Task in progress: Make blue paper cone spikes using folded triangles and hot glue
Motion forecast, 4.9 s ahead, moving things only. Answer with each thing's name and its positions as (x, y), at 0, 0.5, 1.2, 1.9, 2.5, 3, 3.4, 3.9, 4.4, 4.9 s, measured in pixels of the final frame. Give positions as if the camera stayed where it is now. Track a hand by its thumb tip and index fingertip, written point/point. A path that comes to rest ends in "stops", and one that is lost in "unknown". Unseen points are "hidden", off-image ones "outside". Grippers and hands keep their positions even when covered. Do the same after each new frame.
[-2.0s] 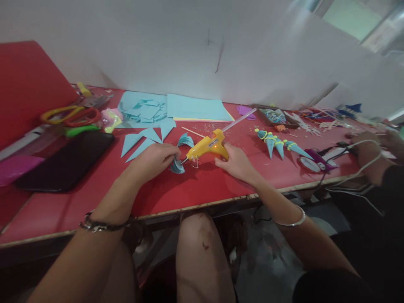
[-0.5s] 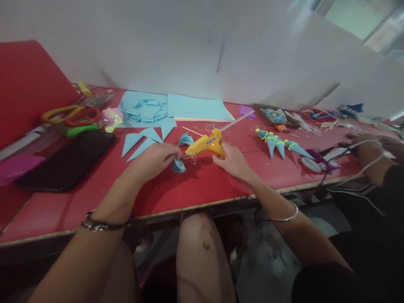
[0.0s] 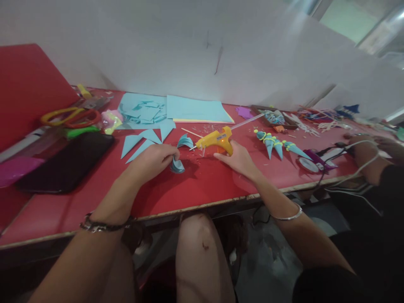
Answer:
yellow hot glue gun: (217, 140) (247, 129) stops
curled blue paper cone: (177, 166) (183, 163) (182, 155) (179, 155) (183, 165) (176, 157) (178, 156) (179, 159) (181, 159) (182, 156)
left hand: (170, 155)/(176, 162) (172, 157)/(177, 160) (176, 151)/(178, 155) (171, 149)/(173, 152) (175, 158)/(174, 161) (164, 157)/(167, 159) (164, 157)/(168, 158) (166, 155)/(170, 156) (173, 159)/(170, 162) (173, 159)/(172, 164)
right hand: (215, 154)/(223, 148) (250, 139)/(251, 137) (250, 148)/(254, 144) (189, 138)/(187, 135) (190, 136)/(186, 135) (189, 146)/(186, 144) (194, 140)/(187, 137) (184, 148)/(186, 147) stops

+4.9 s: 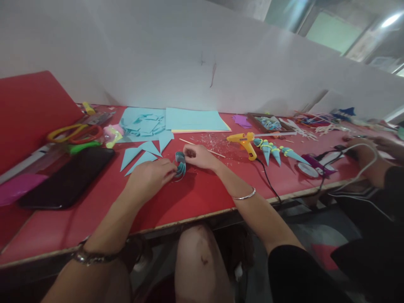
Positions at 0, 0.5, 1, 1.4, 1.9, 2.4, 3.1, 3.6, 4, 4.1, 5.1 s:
curled blue paper cone: (181, 167) (177, 159) (176, 158) (175, 160) (170, 165) (172, 169) (170, 167) (169, 166) (172, 168) stops
left hand: (171, 171)/(171, 175) (165, 164)/(164, 168) (164, 164)/(164, 169) (163, 163)/(163, 167) (161, 165)/(164, 164) (169, 168)/(166, 168) (165, 166)/(165, 167) (164, 166)/(162, 169) (168, 167)/(168, 169) (167, 167)/(168, 168) (167, 169)/(164, 175)
right hand: (183, 159)/(187, 158) (183, 156)/(184, 157) (182, 156)/(183, 157) (182, 157)/(184, 159) (182, 166)/(184, 167) (180, 169)/(185, 170) (177, 165)/(180, 166) (176, 165)/(179, 167) (177, 162)/(174, 160) (177, 163)/(173, 161) (176, 165)/(177, 167)

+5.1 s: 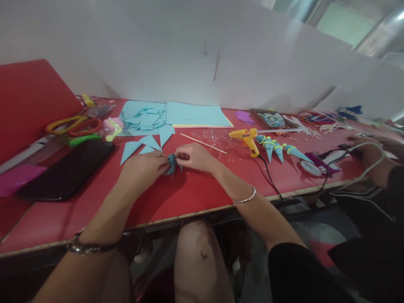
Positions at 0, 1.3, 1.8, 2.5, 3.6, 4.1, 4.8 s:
curled blue paper cone: (172, 164) (166, 155) (167, 157) (167, 156) (167, 155) (173, 159) (173, 153)
left hand: (168, 164)/(164, 170) (165, 160)/(160, 166) (163, 159)/(160, 165) (158, 161)/(157, 165) (161, 160)/(160, 162) (160, 161)/(166, 162) (165, 157)/(171, 149)
right hand: (176, 160)/(177, 162) (172, 156)/(173, 157) (172, 156)/(171, 158) (171, 158)/(170, 160) (169, 162)/(171, 150) (170, 168)/(165, 152) (171, 159)/(167, 152)

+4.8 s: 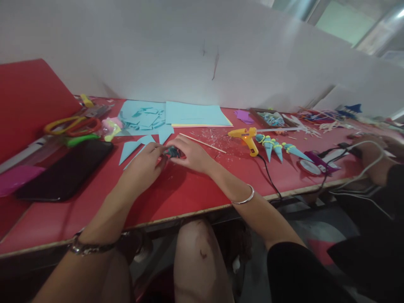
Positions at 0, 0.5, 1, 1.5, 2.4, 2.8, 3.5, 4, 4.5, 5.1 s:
curled blue paper cone: (172, 152) (168, 152) (163, 157) (163, 156) (159, 153) (162, 156) (164, 156) (161, 153) (161, 152) (168, 150)
left hand: (164, 157)/(170, 149) (171, 162)/(164, 137) (169, 164)/(169, 144) (169, 161)/(170, 154) (164, 157)/(167, 143) (166, 159)/(171, 141) (166, 158)/(169, 139) (164, 156)/(164, 136) (166, 158)/(164, 140) (173, 157)/(165, 139)
right hand: (170, 159)/(166, 151) (169, 155)/(171, 154) (165, 162)/(167, 159) (168, 155)/(167, 152) (178, 138)/(182, 139) (175, 140)/(180, 142) (170, 145)/(179, 149) (173, 144)/(182, 155) (168, 156)/(166, 152) (177, 144)/(173, 146)

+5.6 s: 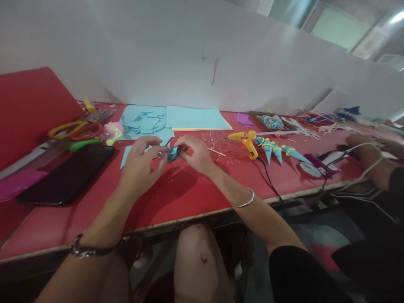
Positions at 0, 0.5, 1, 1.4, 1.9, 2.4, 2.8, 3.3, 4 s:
left hand: (165, 157)/(170, 152) (165, 157)/(165, 155) (165, 158)/(163, 161) (165, 157)/(162, 162) (163, 157)/(160, 162) (163, 156)/(164, 155) (168, 157)/(163, 141) (166, 156)/(163, 138) (176, 165)/(168, 134)
right hand: (177, 149)/(174, 150) (175, 150)/(170, 152) (173, 152)/(168, 155) (173, 153)/(168, 156) (173, 154)/(166, 157) (174, 153)/(170, 154) (175, 152)/(173, 154) (175, 153)/(173, 153) (171, 154)/(169, 151)

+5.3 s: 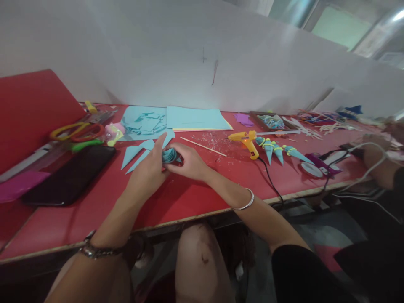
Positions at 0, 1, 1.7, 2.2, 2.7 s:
left hand: (167, 166)/(165, 133) (173, 163)/(172, 145) (167, 167)/(172, 163) (170, 165)/(171, 158) (167, 152)/(171, 152)
right hand: (164, 164)/(163, 154) (167, 160)/(166, 146) (160, 171)/(161, 155) (163, 163)/(164, 156) (166, 158)/(165, 148)

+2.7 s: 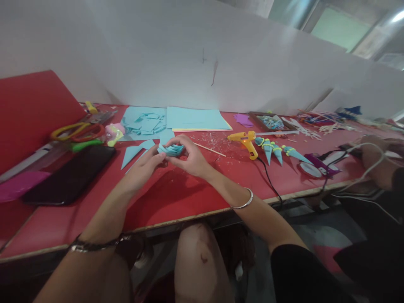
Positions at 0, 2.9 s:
yellow hot glue gun: (244, 140) (252, 134)
left hand: (166, 152)/(171, 153) (136, 150)/(127, 152)
right hand: (166, 158)/(165, 149) (242, 144)/(243, 143)

